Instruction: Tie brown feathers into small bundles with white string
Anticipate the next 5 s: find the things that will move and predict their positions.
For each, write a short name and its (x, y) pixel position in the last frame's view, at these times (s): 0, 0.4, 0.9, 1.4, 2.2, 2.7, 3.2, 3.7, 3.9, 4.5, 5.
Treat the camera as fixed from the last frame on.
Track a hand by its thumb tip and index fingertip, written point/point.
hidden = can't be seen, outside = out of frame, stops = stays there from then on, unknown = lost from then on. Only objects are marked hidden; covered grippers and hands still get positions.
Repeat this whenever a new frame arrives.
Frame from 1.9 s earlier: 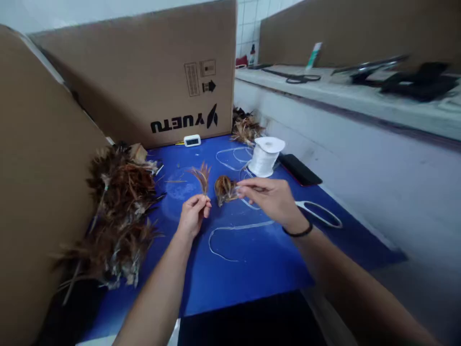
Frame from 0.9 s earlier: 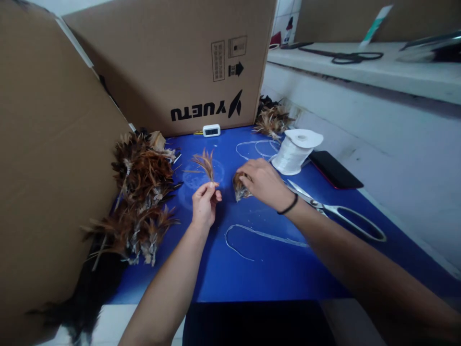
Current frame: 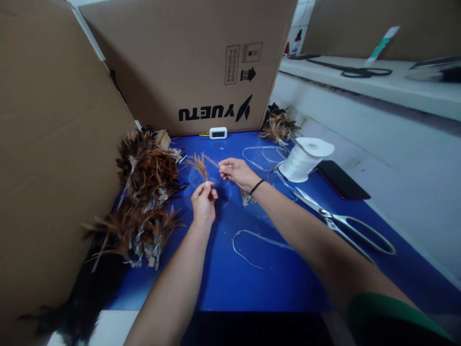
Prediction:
small brown feather bundle: (201, 167) (218, 169) (220, 169) (224, 170) (225, 172) (226, 172) (228, 171) (229, 171) (232, 173) (242, 178) (254, 185)
single brown feather: (212, 161) (234, 161) (236, 161) (240, 163) hidden hidden hidden hidden hidden hidden hidden
piece of white string: hidden hidden hidden hidden hidden hidden hidden (315, 219) (276, 196) (320, 232) (262, 199)
left hand: (211, 181)/(213, 184) (225, 187)/(226, 189) (228, 188)/(228, 191) (230, 190)/(230, 192) (231, 190)/(231, 192) (231, 190)/(232, 192) (234, 191)/(233, 194) (235, 191)/(233, 193) (236, 192)/(235, 195) (245, 197)/(245, 200) (251, 203)/(251, 206)
right hand: (219, 169)/(219, 169) (234, 179)/(234, 178) (233, 178)/(235, 179) (231, 181)/(232, 179) (231, 183)/(231, 182) (231, 186)/(232, 184) (233, 183)/(235, 178) (282, 190)/(279, 189) (278, 199)/(275, 197) (285, 198)/(281, 199) (273, 199)/(270, 200)

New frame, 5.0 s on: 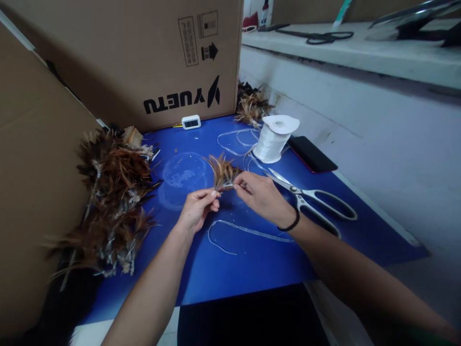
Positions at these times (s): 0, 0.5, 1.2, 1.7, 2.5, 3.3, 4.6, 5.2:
small brown feather bundle: (220, 174) (221, 175) (243, 198) (222, 177) (218, 173) (223, 173) (223, 177) (221, 180)
piece of white string: (229, 186) (226, 190) (229, 198) (212, 193) (209, 189) (217, 191) (219, 191) (220, 193)
left hand: (219, 193)/(220, 195) (219, 192)/(220, 195) (228, 208)/(233, 213) (210, 191)/(214, 200) (206, 190)/(210, 196) (212, 190)/(214, 189) (215, 195)/(217, 193) (218, 195)/(219, 195)
right hand: (239, 185)/(236, 187) (236, 190)/(231, 191) (223, 188)/(225, 190) (218, 197)/(215, 201) (218, 193)/(209, 190) (218, 186)/(223, 192) (218, 190)/(224, 197) (222, 194)/(225, 196)

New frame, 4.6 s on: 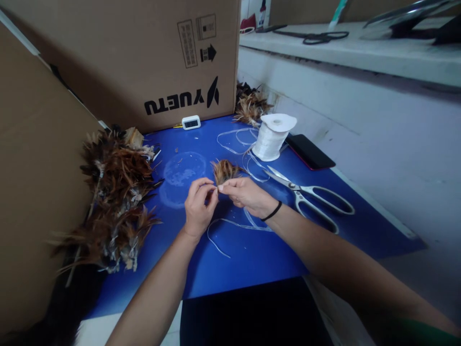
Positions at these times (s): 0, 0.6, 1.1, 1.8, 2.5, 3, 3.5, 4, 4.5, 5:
small brown feather bundle: (223, 174) (221, 177) (223, 191) (221, 193) (222, 201) (223, 201) (221, 199) (228, 205) (234, 212) (231, 207)
piece of white string: (219, 188) (221, 190) (222, 193) (221, 193) (227, 195) (228, 193) (228, 191) (230, 197) (225, 196) (221, 189)
left hand: (215, 192)/(217, 190) (218, 192)/(219, 192) (221, 192)/(218, 193) (220, 191)/(218, 193) (226, 195)/(220, 193) (227, 196)/(220, 194) (224, 194)/(218, 191) (234, 201)/(227, 198) (239, 209)/(233, 206) (232, 203)/(225, 202)
right hand: (218, 187)/(224, 194) (222, 191)/(225, 193) (226, 191)/(225, 195) (223, 195)/(222, 200) (234, 189)/(225, 190) (236, 186)/(226, 188) (239, 186)/(229, 187) (236, 187)/(228, 191) (230, 191)/(226, 197) (236, 196)/(230, 199)

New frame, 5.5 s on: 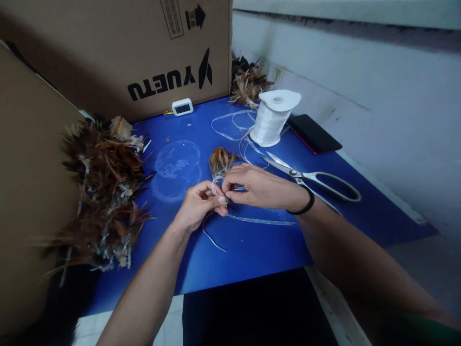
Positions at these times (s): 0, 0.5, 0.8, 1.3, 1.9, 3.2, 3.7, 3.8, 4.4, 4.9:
small brown feather bundle: (225, 200) (222, 199) (222, 201) (219, 197) (216, 200) (213, 195) (215, 198) (212, 199) (211, 200) (215, 200)
piece of white string: (215, 183) (214, 181) (213, 181) (209, 178) (206, 181) (202, 175) (198, 176) (197, 176) (194, 176) (198, 178)
left hand: (227, 199)/(220, 196) (224, 197)/(218, 194) (226, 198)/(219, 195) (220, 192)/(216, 191) (221, 195)/(213, 193) (217, 189)/(201, 180) (213, 188)/(193, 179) (213, 187)/(192, 179) (212, 185)/(187, 179) (213, 186)/(191, 181)
right hand: (227, 193)/(229, 198) (229, 189)/(224, 190) (224, 195)/(224, 196) (221, 189)/(224, 192) (218, 197)/(219, 200) (219, 189)/(222, 195) (217, 186)/(218, 189) (216, 188)/(215, 188) (213, 187)/(212, 187) (217, 185)/(216, 189)

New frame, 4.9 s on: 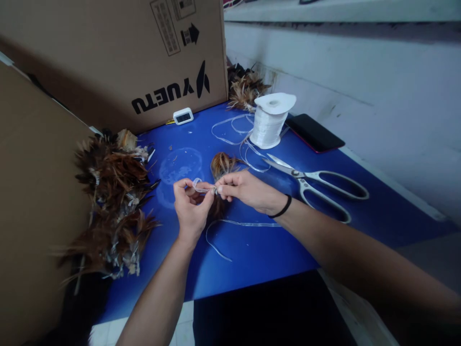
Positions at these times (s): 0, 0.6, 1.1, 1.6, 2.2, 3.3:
small brown feather bundle: (218, 205) (222, 205) (223, 202) (222, 189) (219, 188) (217, 185)
left hand: (215, 191)/(194, 188) (217, 189)/(194, 187) (216, 188)/(194, 186) (213, 187)/(190, 185) (210, 187)/(191, 186) (210, 186)/(212, 182)

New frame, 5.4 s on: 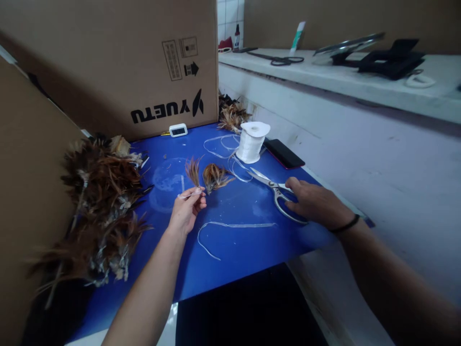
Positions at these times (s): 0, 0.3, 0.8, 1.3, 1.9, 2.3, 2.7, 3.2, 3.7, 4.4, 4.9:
large silver scissors: (276, 187) (278, 186) (244, 205) (236, 207) (231, 209) (228, 209) stops
right hand: (288, 199)/(288, 189) (290, 202)/(294, 189) (250, 222)/(247, 200) (239, 223)/(239, 203) (232, 223)/(231, 209) (230, 223)/(227, 211) (228, 222)/(227, 214) (231, 222)/(232, 218) (233, 220)/(233, 216) (228, 218)/(233, 217) (228, 220)/(239, 221)

